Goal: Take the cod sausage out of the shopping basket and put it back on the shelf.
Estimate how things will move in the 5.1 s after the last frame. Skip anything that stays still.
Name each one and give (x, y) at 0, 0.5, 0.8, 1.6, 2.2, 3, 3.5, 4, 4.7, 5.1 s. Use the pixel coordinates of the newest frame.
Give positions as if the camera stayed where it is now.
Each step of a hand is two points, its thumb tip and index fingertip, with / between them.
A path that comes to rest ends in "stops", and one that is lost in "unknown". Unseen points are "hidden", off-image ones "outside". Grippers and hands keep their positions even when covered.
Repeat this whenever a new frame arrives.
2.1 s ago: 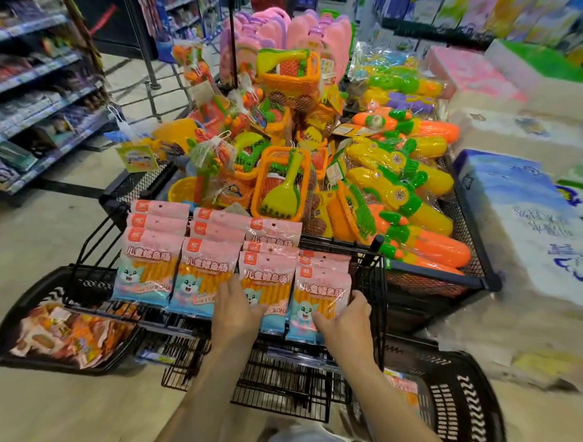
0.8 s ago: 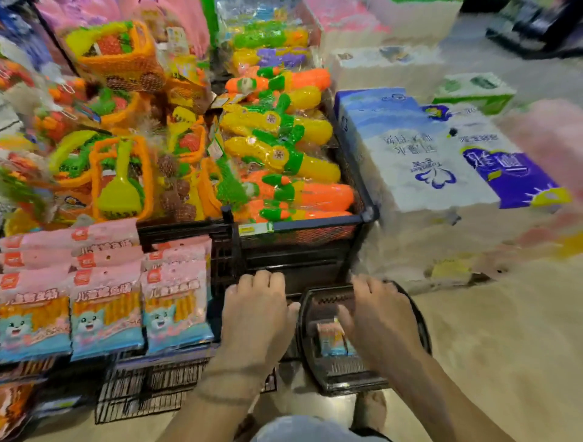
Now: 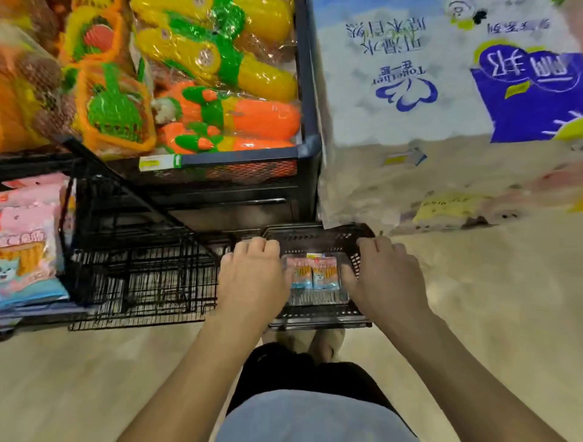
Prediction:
pink and blue cod sausage packet: (300, 272) (300, 272) (300, 272) (301, 274) (270, 257) (120, 145) outside outside outside outside
pink and blue cod sausage packet: (325, 272) (325, 272) (325, 272) (325, 275) (327, 253) (280, 121) (126, 136) outside outside outside
left hand: (294, 261)/(276, 243) (298, 278)/(292, 270) (304, 284)/(300, 278) (303, 276)/(295, 275) (273, 265)/(271, 258) (121, 179)/(105, 153) outside outside outside outside
right hand: (344, 263)/(360, 249) (321, 278)/(330, 268) (318, 284)/(326, 274) (320, 275)/(325, 276) (320, 264)/(323, 254) (260, 169)/(269, 133) (109, 189)/(102, 141) outside outside outside

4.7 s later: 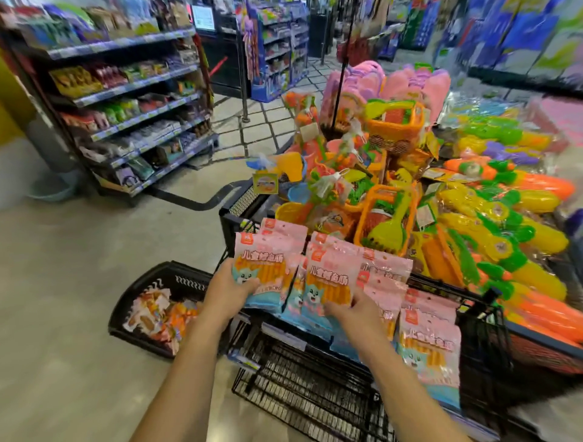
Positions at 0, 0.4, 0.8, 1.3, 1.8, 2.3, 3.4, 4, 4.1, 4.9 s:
pink and blue cod sausage packet: (262, 271) (266, 282) (270, 283) (260, 281) stops
pink and blue cod sausage packet: (328, 284) (314, 298) stops
left hand: (257, 282)/(248, 268) (257, 293)/(252, 275) (260, 294)/(243, 276) (293, 299)/(279, 293) (436, 351)/(414, 329) outside outside outside outside outside
right hand: (328, 309)/(331, 307) (309, 313)/(329, 294) (312, 316)/(336, 311) (353, 312)/(366, 302) (511, 384)/(521, 362) outside outside outside outside outside

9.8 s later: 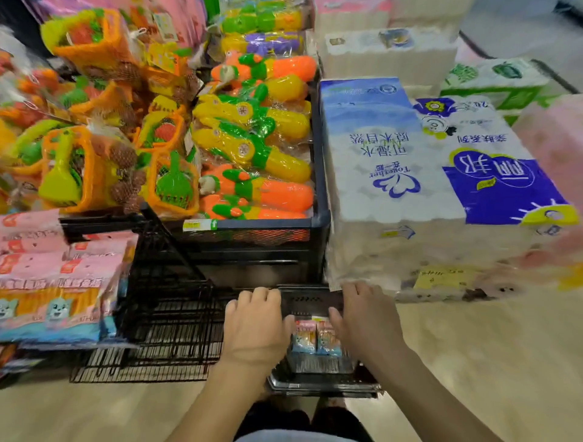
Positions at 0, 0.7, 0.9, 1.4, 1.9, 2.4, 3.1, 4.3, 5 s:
pink and blue cod sausage packet: (304, 336) (304, 336) (304, 336) (304, 336) (303, 339) (286, 326) (202, 243) outside (1, 295)
pink and blue cod sausage packet: (328, 337) (328, 337) (328, 337) (328, 338) (331, 343) (328, 327) (306, 242) (65, 255) (35, 290)
left hand: (296, 308)/(281, 287) (305, 332)/(299, 326) (305, 341)/(300, 335) (305, 336)/(290, 335) (306, 340)/(297, 338) (290, 330)/(286, 326) (208, 257)/(202, 242) outside outside
right hand: (327, 302)/(340, 285) (323, 336)/(331, 325) (319, 346)/(327, 334) (321, 342)/(333, 345) (326, 345)/(329, 343) (323, 331)/(325, 324) (297, 255)/(305, 235) (64, 265)/(68, 236) (41, 293)/(47, 280)

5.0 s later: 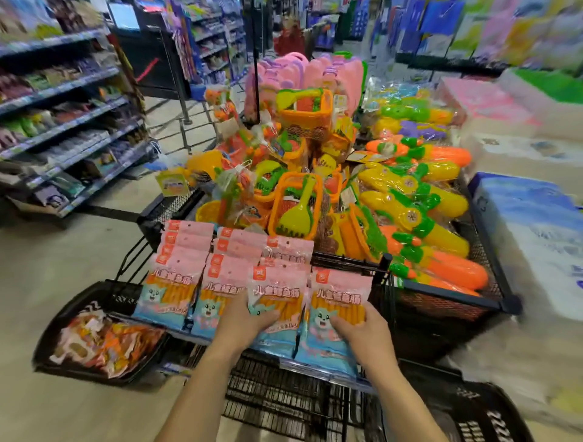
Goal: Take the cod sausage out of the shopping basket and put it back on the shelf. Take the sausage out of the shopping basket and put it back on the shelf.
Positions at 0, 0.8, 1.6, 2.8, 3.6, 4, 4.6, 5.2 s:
left hand: (280, 313)/(270, 301) (281, 317)/(249, 283) (250, 358)/(235, 331) outside outside (1, 315)/(3, 310) (88, 341)/(74, 318) (83, 332)/(78, 332)
right hand: (332, 317)/(338, 307) (327, 316)/(353, 297) (310, 374)/(328, 345) outside/(8, 378) (6, 288)/(32, 276) (38, 309)/(66, 302) (91, 344)/(126, 326) (109, 333)/(128, 321)

